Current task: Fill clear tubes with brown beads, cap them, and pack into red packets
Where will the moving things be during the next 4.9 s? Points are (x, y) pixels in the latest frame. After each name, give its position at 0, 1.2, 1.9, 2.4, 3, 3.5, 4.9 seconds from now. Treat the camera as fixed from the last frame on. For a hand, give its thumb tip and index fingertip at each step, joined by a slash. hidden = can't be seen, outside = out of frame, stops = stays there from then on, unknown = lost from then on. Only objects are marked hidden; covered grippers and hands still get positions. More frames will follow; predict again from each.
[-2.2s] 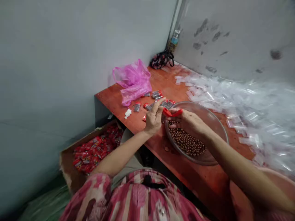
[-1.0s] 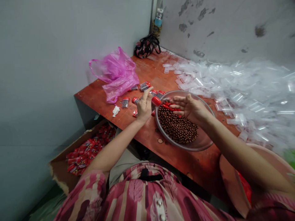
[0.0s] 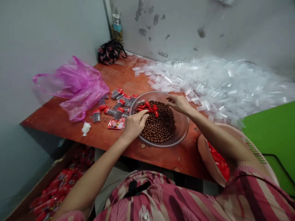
clear plastic tube: (168, 101) (157, 124) (157, 116) (157, 117) (146, 111) (147, 111) (151, 116)
left hand: (148, 115)/(150, 110) (145, 113)/(147, 110) (155, 120)/(156, 110) (156, 121)/(157, 115) (148, 112)/(144, 108) (148, 110)/(148, 108) (151, 117)/(154, 112)
right hand: (167, 103)/(166, 99) (159, 125)/(158, 127) (158, 123)/(154, 114) (161, 121)/(161, 117) (159, 108)/(161, 109) (157, 109)/(155, 105) (160, 116)/(149, 109)

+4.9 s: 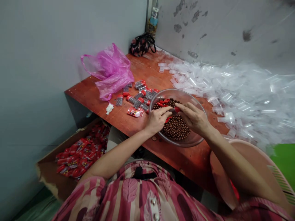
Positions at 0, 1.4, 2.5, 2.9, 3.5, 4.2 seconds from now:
clear plastic tube: hidden hidden (215, 105) (186, 111) (175, 105) (177, 109)
left hand: (171, 112)/(175, 108) (171, 113)/(175, 109) (157, 94)/(157, 90) (166, 108)/(168, 103) (163, 109)/(166, 104) (175, 112)/(178, 107)
right hand: (181, 113)/(173, 103) (178, 109)/(174, 111) (215, 111)/(214, 110) (188, 113)/(188, 112) (174, 109)/(174, 104) (180, 114)/(177, 105)

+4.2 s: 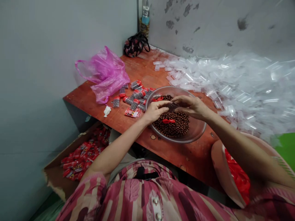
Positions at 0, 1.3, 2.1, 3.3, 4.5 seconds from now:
clear plastic tube: (171, 106) (165, 99) (168, 105) (168, 109) (163, 101)
red flip cap: hidden hidden (175, 104) (173, 107) (165, 95)
left hand: (170, 109)/(173, 104) (168, 103)/(167, 96) (170, 106)/(171, 102) (168, 111)/(172, 107) (165, 101)/(167, 96)
right hand: (175, 110)/(171, 102) (179, 107)/(180, 100) (173, 106)/(171, 102) (175, 110)/(169, 105) (180, 96)/(177, 85)

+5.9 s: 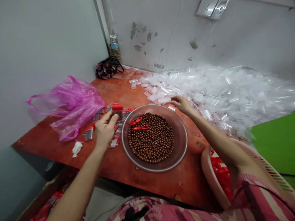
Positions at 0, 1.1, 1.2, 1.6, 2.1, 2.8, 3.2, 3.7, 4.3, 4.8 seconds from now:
clear plastic tube: (168, 99) (143, 135) (145, 135) (149, 132) (145, 127) (139, 129) (137, 132) (137, 130) (144, 133) (144, 137)
red flip cap: hidden hidden hidden hidden hidden (150, 127) (149, 128) (147, 130) (146, 127) (146, 133)
left hand: (118, 115)/(117, 109) (135, 125)/(136, 118) (135, 125)/(136, 118) (149, 136)/(151, 125) (146, 136)/(146, 122) (139, 128)/(140, 125) (137, 130)/(138, 126) (136, 129)/(137, 125) (146, 137)/(150, 130) (147, 140)/(152, 139)
right hand: (171, 102)/(170, 99) (147, 143)/(141, 137) (144, 144)/(139, 136) (152, 139)/(147, 126) (152, 131)/(150, 130) (152, 137)/(157, 129) (151, 137)/(149, 127) (152, 137)/(148, 131) (149, 137)/(148, 128) (148, 143)/(152, 136)

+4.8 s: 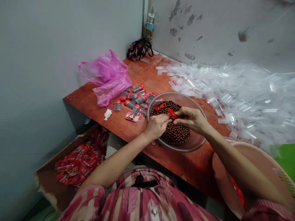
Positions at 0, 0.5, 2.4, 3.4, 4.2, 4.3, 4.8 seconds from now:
clear plastic tube: hidden hidden hidden (174, 112) (162, 105) (160, 103) (164, 106)
red flip cap: (160, 107) (160, 107) (160, 107) (160, 107) (160, 107) (160, 107) (169, 110)
left hand: (172, 120)/(177, 121) (171, 116)/(175, 113) (162, 106)/(162, 100) (170, 115)/(172, 105) (166, 107)/(164, 102) (163, 102)/(161, 100) (167, 107)/(165, 103)
right hand: (174, 122)/(176, 118) (178, 118)/(172, 103) unknown

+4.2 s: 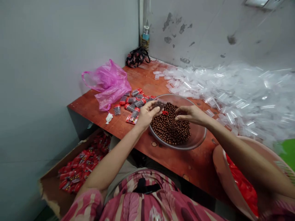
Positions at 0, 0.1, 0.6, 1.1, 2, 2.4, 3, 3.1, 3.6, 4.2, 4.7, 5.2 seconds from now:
clear bowl of brown beads: (177, 122) (177, 122) (177, 122) (177, 122) (177, 122) (177, 122) (177, 122) (177, 122) (177, 122) (177, 122) (176, 119) (171, 92)
clear plastic tube: (159, 106) (157, 104) (161, 107) (167, 111) (170, 115) (168, 115) (169, 114) (167, 112) (164, 110) (162, 108) (149, 110) (141, 114)
red flip cap: (165, 113) (165, 113) (166, 110) (170, 107) (173, 111) (171, 110) (173, 112) (171, 109) (166, 104) (164, 100) (151, 102) (147, 116)
left hand: (163, 107)/(161, 103) (160, 103)/(157, 101) (163, 107)/(162, 104) (166, 112)/(169, 109) (167, 115)/(171, 112) (166, 115)/(170, 112) (169, 114)/(171, 111) (167, 112)/(170, 109) (164, 108)/(165, 106) (163, 104)/(163, 104) (147, 93)/(154, 106) (137, 105)/(136, 113)
right hand: (175, 117)/(175, 114) (173, 116)/(172, 113) (167, 111)/(167, 110) (174, 111)/(170, 109) (175, 117)/(174, 114) (173, 116)/(174, 115) (172, 112)/(162, 100) (172, 112)/(163, 104) (161, 115)/(166, 98) (164, 119)/(169, 94) (175, 140)/(170, 136) (166, 106)/(169, 105)

